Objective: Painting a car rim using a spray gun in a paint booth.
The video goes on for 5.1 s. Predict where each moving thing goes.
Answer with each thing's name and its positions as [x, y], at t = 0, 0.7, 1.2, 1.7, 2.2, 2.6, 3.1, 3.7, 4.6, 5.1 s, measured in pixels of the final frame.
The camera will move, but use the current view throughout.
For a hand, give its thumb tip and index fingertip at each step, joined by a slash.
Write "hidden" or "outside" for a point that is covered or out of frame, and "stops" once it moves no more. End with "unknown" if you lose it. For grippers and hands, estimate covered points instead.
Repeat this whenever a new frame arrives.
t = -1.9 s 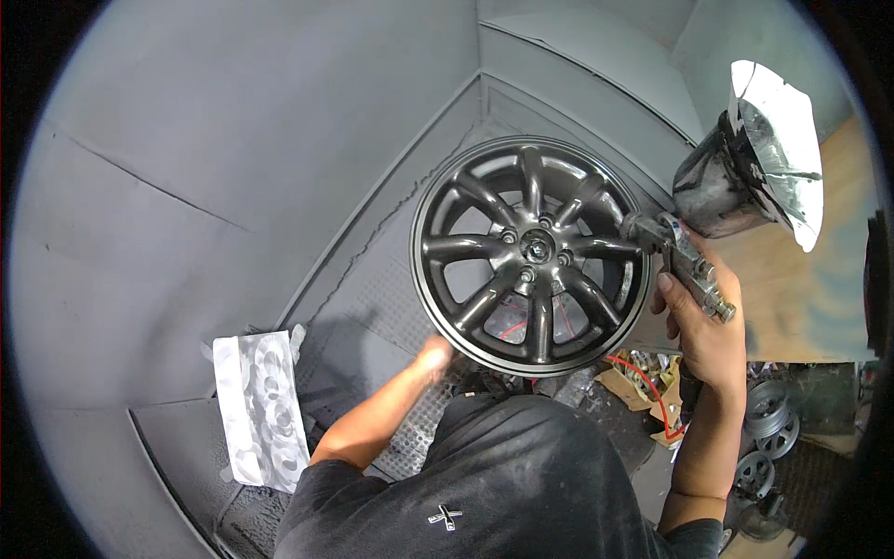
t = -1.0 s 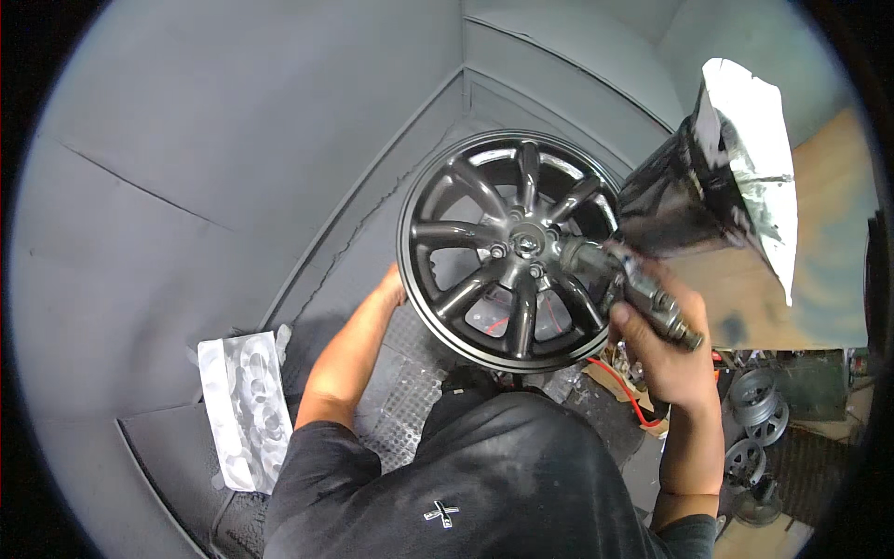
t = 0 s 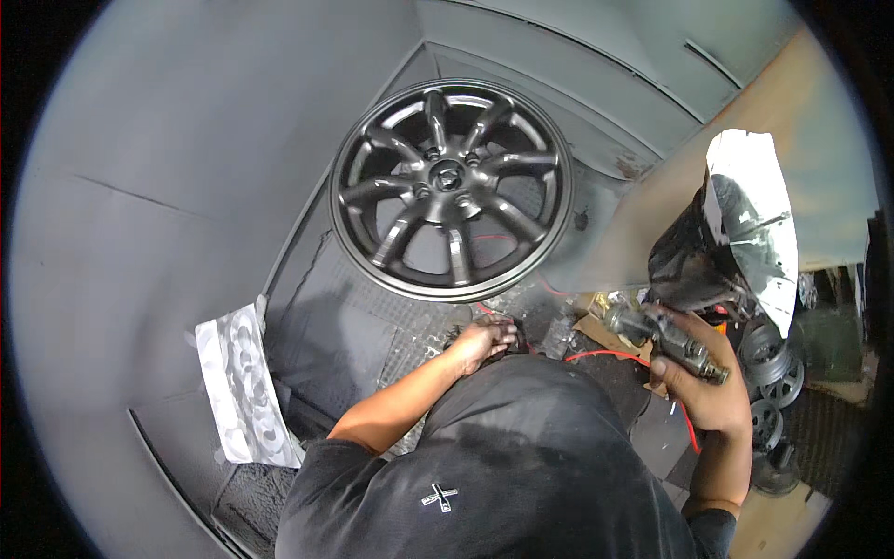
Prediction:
dark grey alloy wheel rim: [450, 187] [473, 186] [456, 194] [451, 190] [423, 185] [417, 181] [426, 184] [440, 196] [444, 190] [446, 189]
spray gun with white paper strainer: [670, 330] [592, 205] [686, 294] [715, 285] [629, 407] [689, 396] [699, 382] [668, 391] [694, 347] [698, 366]
red air hose: [615, 355] [522, 318] [581, 363] [614, 369] [576, 364] [609, 388] [642, 398] [584, 405] [582, 380] [587, 379]
left hand: [506, 336]/[511, 324] [460, 305]/[451, 291] [408, 272]/[415, 269] [352, 225]/[370, 222] [451, 303]/[488, 302] [368, 275]/[394, 279] [351, 243]/[365, 236] [359, 240]/[374, 237] [435, 312]/[440, 305] [395, 288]/[406, 281]
right hand: [654, 367]/[657, 322] [566, 264]/[568, 198] [665, 321]/[689, 284] [683, 305]/[700, 265] [614, 433]/[607, 389] [674, 413]/[674, 379] [682, 396]/[687, 357] [646, 424]/[661, 368] [672, 391]/[692, 324] [672, 409]/[697, 339]

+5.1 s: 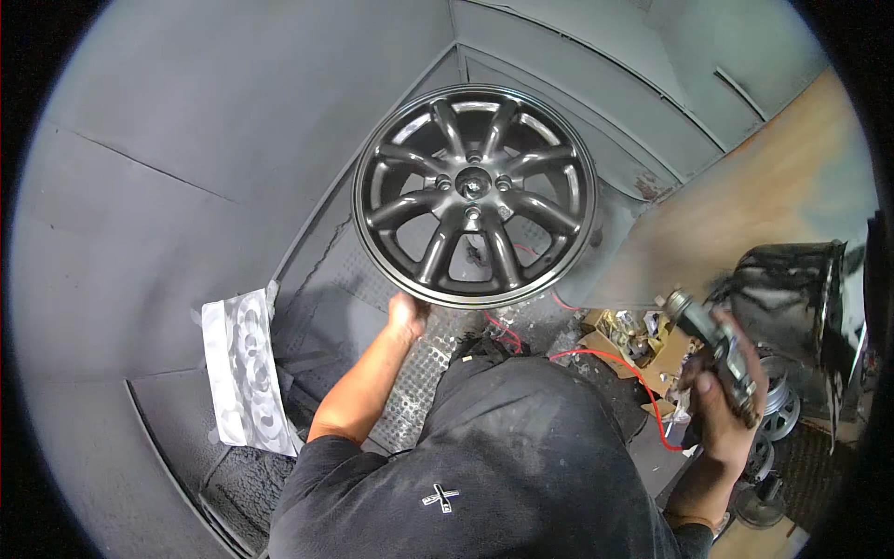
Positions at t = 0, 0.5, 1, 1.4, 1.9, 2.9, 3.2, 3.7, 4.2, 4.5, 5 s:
spray gun with white paper strainer: [719, 344] [700, 374] [693, 386] [734, 322] [623, 356] [634, 288] [720, 291] [702, 349] [724, 341] [723, 337] [623, 327]
red air hose: [616, 359] [620, 353] [608, 365] [639, 365] [541, 311] [552, 345] [595, 356] [622, 351] [633, 356] [635, 381] [535, 342]
left hand: [414, 285]/[426, 279] [467, 304]/[479, 298] [424, 295]/[434, 291] [444, 295]/[458, 292] [484, 320]/[488, 309] [472, 304]/[483, 300] [444, 304]/[452, 298] [482, 299]/[492, 298] [457, 308]/[465, 303] [435, 292]/[448, 289] [491, 323]/[496, 309]
right hand: [698, 383]/[716, 322] [687, 412]/[695, 364] [678, 419]/[678, 371] [712, 348]/[724, 306] [615, 393]/[608, 343] [620, 332]/[626, 273] [703, 320]/[721, 274] [677, 391]/[690, 342] [701, 377]/[715, 325] [705, 373]/[713, 334] [601, 359]/[597, 306]

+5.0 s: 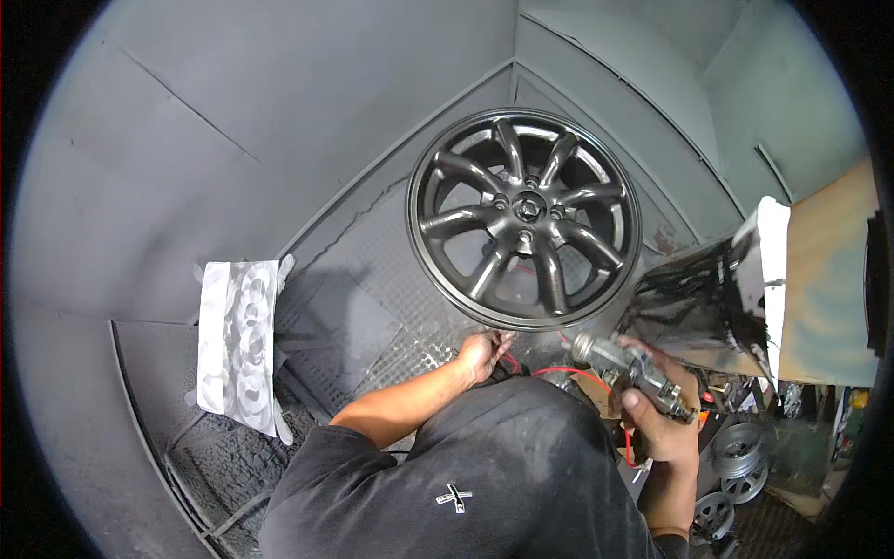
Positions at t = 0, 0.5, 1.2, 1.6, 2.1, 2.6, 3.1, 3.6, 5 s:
spray gun with white paper strainer: [645, 370] [723, 332] [680, 437] [701, 435] [648, 454] [686, 434] [702, 364] [659, 415] [741, 404]
red air hose: [564, 370] [613, 371] [641, 419] [657, 426] [619, 401] [637, 400] [621, 391] [576, 404] [544, 510]
left hand: [499, 341]/[506, 328] [500, 334]/[513, 329] [428, 263]/[433, 264] [430, 241]/[447, 235] [426, 277]/[442, 281] [476, 233]/[480, 207] [419, 281]/[434, 285] [489, 413]/[496, 396] [537, 543]/[539, 533]
right hand: [623, 396]/[625, 347] [698, 351]/[720, 319] [661, 453]/[677, 423] [688, 445]/[696, 414] [633, 474]/[640, 435] [660, 448]/[681, 416] [679, 380]/[698, 352] [640, 442]/[637, 393] [714, 414]/[713, 397]

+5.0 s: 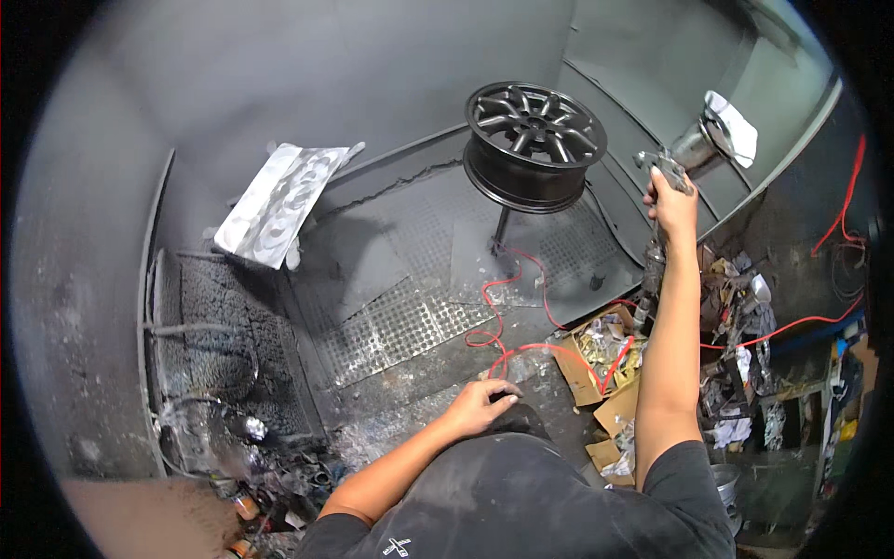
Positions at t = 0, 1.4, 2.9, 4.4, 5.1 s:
spray gun with white paper strainer: [673, 168] [596, 274] [722, 265] [717, 247] [717, 247]
spray gun with red trim and metal cup: hidden hidden [734, 309] [729, 300] [728, 277]
red air hose: [528, 348] [538, 379] hidden hidden [545, 346]
left hand: [515, 400]/[518, 393] [566, 394]/[553, 375] unknown
right hand: [654, 171]/[653, 172] [581, 297]/[601, 268] [710, 269]/[714, 264] [726, 296]/[733, 302] [723, 284]/[729, 276]

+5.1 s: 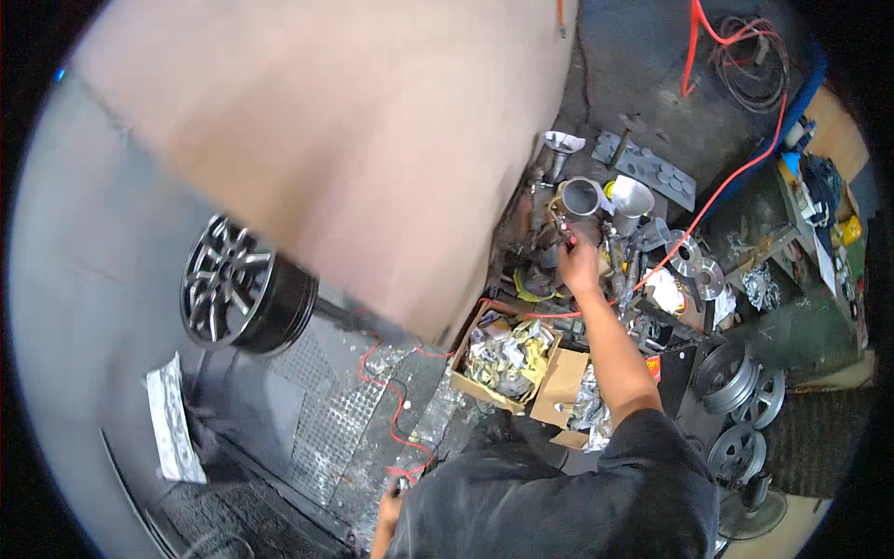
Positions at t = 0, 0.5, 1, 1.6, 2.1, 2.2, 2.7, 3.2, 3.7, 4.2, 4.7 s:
spray gun with red trim and metal cup: [567, 228] [426, 409] [250, 443] [292, 440] [306, 450] [298, 451] [344, 500] [371, 520] [364, 520] [369, 522] [315, 462]
red air hose: [398, 430] [348, 483] [330, 527] [337, 521] [351, 513] [350, 515] [374, 538] [371, 490] [361, 498] [355, 487] [320, 421]
left hand: [407, 486]/[401, 475] [395, 499]/[391, 486] [375, 529]/[374, 513] [382, 529]/[390, 521] [399, 526]/[413, 527] [401, 525]/[409, 521] [360, 531]/[357, 516] [357, 524]/[365, 522] [352, 526]/[362, 526] [357, 526]/[367, 523] [389, 504]/[400, 495]
right hand: [562, 246]/[567, 227] [425, 427]/[424, 414] [261, 455]/[259, 448] [296, 453]/[294, 444] [312, 466]/[305, 453] [306, 466]/[299, 452] [354, 517]/[338, 500] [381, 531]/[365, 521] [376, 533]/[361, 526] [377, 531]/[362, 526] [326, 478]/[306, 463]

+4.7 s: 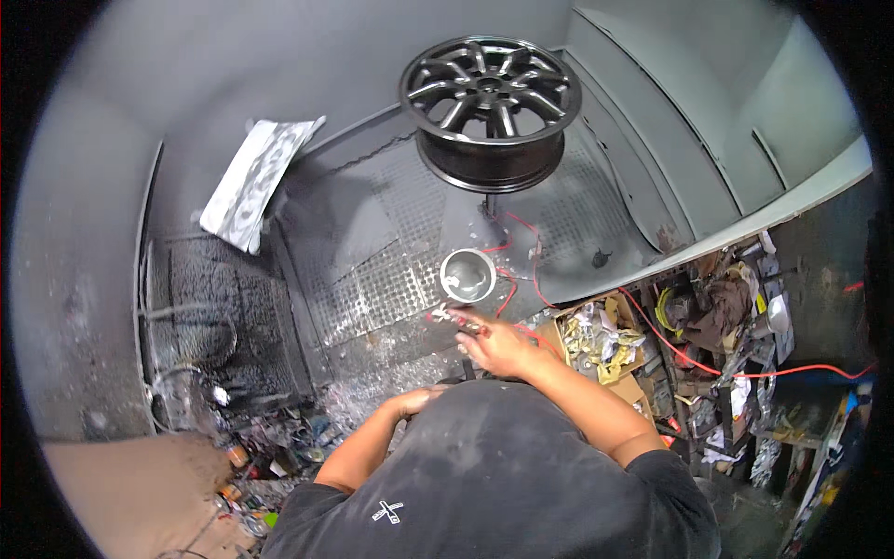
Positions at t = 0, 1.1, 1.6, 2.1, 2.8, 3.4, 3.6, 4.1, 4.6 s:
spray gun with red trim and metal cup: [464, 316] [495, 268] [484, 304] [596, 289] [572, 260] [508, 256] [538, 267] [555, 267] [565, 257]
red air hose: [511, 282] [490, 213] [474, 232] [494, 294] [471, 251] [464, 253] [471, 252] [470, 262] [455, 262]
left hand: [447, 394]/[457, 392] [448, 272]/[468, 268] [473, 299]/[486, 290] [438, 310]/[444, 326] [448, 181]/[474, 198] [405, 134]/[426, 158] [382, 112]/[409, 126] [410, 136]/[436, 156] [423, 163]/[451, 181]
right hand: [465, 339]/[453, 311] [479, 284]/[498, 264] [468, 315]/[486, 300] [574, 295]/[598, 283] [549, 270]/[575, 257] [488, 270]/[512, 255] [511, 273]/[533, 261] [532, 277]/[549, 268] [538, 267]/[558, 258]

